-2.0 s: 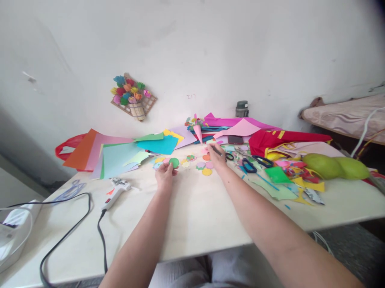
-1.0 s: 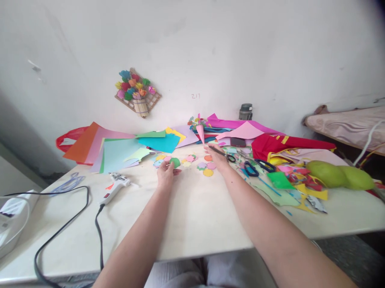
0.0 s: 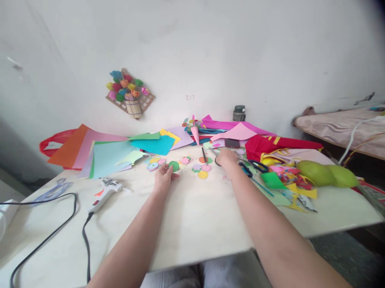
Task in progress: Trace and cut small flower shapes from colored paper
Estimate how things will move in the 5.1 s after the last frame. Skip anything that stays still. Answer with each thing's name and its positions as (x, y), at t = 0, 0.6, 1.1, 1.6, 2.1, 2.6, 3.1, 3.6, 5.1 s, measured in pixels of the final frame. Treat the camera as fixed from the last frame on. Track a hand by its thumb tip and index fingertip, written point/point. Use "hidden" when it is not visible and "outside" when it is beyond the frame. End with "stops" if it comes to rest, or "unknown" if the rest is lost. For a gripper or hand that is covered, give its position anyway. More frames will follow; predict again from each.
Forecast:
small black-handled scissors: (218, 159) (219, 155) (204, 156) (195, 159) (191, 160) (189, 164) (189, 167) stops
green paper circle: (174, 166) (175, 167) (181, 162) (183, 165) (180, 163) (173, 161) stops
left hand: (176, 165)/(173, 166) (177, 166)/(175, 167) (183, 163)/(181, 164) (186, 166)/(183, 168) (185, 165)/(183, 163) (178, 160)/(176, 161) (174, 160)/(173, 159) stops
right hand: (219, 158)/(221, 155) (220, 156)/(221, 156) (196, 150)/(199, 155) (188, 164)/(190, 157) (186, 164)/(187, 157) (180, 165)/(184, 165) (182, 167)/(187, 172) stops

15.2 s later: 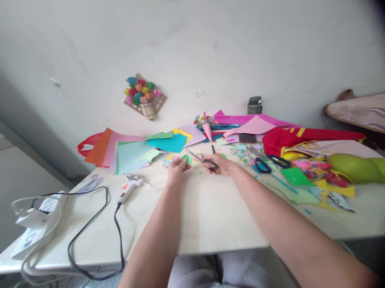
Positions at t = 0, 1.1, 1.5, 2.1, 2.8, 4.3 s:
left hand: (189, 159)/(186, 161) (196, 163)/(193, 164) (190, 159)/(188, 159) (186, 159)/(183, 158) stops
right hand: (201, 165)/(202, 166) (199, 160)/(201, 154) (197, 163)/(202, 164) (197, 167)/(203, 169) stops

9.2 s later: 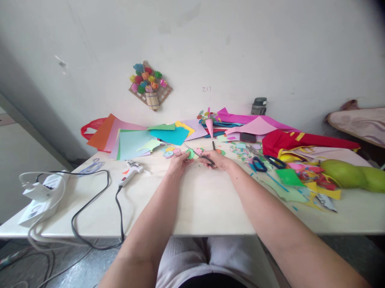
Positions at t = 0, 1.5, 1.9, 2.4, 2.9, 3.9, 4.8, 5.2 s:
left hand: (191, 153)/(188, 155) (190, 152)/(186, 155) (191, 153)/(189, 154) (198, 158)/(197, 156) (196, 155)/(192, 157) (191, 152)/(189, 155) stops
right hand: (198, 157)/(202, 162) (199, 156)/(203, 161) (198, 161)/(202, 160) (201, 157)/(201, 151) (199, 156)/(200, 150) (199, 160)/(202, 161) stops

